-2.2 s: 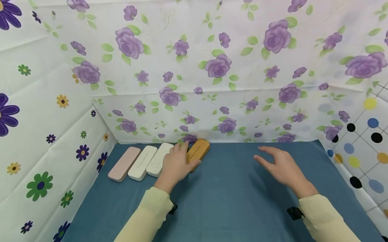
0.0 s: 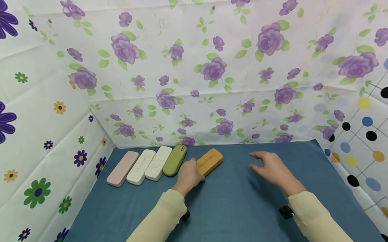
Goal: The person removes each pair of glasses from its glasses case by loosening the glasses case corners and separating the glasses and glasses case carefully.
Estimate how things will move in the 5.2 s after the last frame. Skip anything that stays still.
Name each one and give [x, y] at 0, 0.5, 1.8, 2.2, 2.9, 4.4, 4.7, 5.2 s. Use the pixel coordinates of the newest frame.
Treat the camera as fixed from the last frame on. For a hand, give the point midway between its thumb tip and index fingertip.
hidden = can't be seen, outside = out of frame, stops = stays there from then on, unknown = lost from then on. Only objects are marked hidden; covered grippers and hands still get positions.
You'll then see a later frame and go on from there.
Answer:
orange wood-grain glasses case: [207, 163] [219, 171] [229, 181] [229, 181] [226, 181] stops
left hand: [198, 169] [207, 172] [216, 180] [214, 180] [210, 180] [208, 181] stops
right hand: [244, 159] [240, 161] [234, 178] stops

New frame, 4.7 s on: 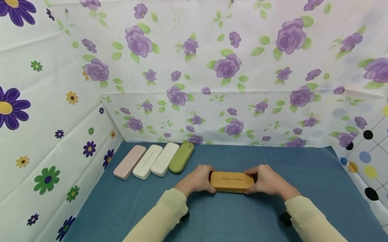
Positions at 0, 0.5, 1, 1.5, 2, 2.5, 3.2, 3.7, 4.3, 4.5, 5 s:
right hand: [240, 180] [240, 179] [241, 177] [240, 177] [241, 176] [241, 175] [241, 173] [241, 172] [241, 170] [241, 169] [240, 167]

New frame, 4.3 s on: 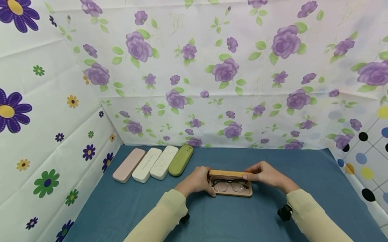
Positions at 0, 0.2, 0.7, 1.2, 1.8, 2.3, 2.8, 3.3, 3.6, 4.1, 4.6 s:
orange wood-grain glasses case: [230, 183] [230, 182] [230, 180] [230, 180] [230, 180] [228, 177] stops
black-framed eyeglasses: [230, 185] [230, 185] [230, 185] [230, 185] [230, 185] [224, 182] [223, 182] stops
right hand: [240, 172] [240, 171] [239, 169] [239, 168] [231, 170] [224, 180] stops

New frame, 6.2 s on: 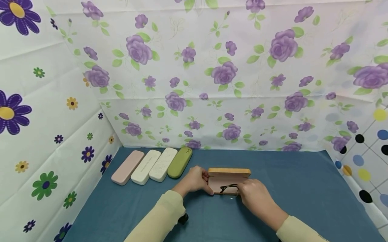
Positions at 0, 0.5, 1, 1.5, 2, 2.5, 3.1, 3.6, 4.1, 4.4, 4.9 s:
black-framed eyeglasses: [233, 189] [249, 185] [271, 171] [286, 160] [285, 156] [284, 158] [282, 159] stops
right hand: [237, 190] [251, 186] [270, 171] [286, 160] [285, 156] [283, 158] [280, 159] [279, 161] [281, 164] [280, 163] [277, 159]

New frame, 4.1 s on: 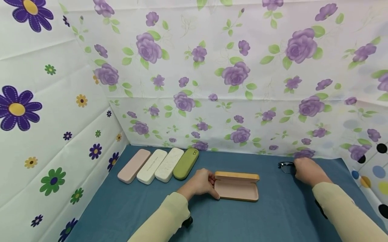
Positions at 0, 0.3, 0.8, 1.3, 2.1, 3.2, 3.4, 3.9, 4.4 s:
left hand: [215, 189] [215, 189] [215, 188] [215, 189] [215, 189] [217, 172] stops
right hand: [291, 170] [291, 169] [288, 166] [268, 159] [252, 173] [250, 176] stops

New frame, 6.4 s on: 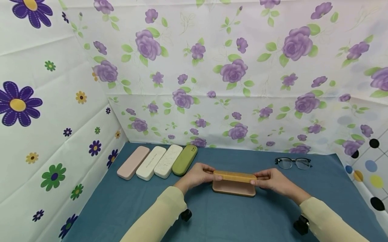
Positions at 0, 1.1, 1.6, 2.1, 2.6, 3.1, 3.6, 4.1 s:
orange wood-grain glasses case: [234, 184] [234, 184] [234, 184] [236, 178] [241, 167] [245, 158] [248, 156] [247, 156]
left hand: [215, 172] [215, 180] [215, 182] [217, 175] [223, 164] [227, 156] stops
right hand: [249, 176] [246, 183] [244, 184] [247, 177] [252, 166] [255, 156] stops

